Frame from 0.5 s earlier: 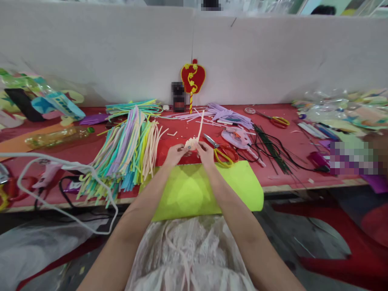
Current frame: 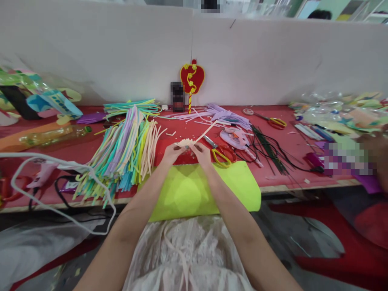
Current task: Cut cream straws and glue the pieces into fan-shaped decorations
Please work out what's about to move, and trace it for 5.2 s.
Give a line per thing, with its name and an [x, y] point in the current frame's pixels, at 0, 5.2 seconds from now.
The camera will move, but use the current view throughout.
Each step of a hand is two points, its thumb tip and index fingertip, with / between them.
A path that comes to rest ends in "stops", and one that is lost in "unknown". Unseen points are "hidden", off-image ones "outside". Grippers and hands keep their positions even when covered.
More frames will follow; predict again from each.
cream fan-shaped decoration: [186, 144] [178, 141]
left hand: [187, 148]/[186, 147] [183, 144]/[181, 140]

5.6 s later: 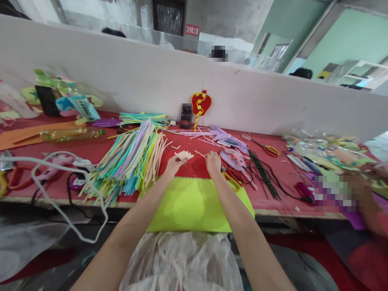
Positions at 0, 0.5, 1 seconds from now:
cream fan-shaped decoration: [184, 155] [187, 158] [188, 164]

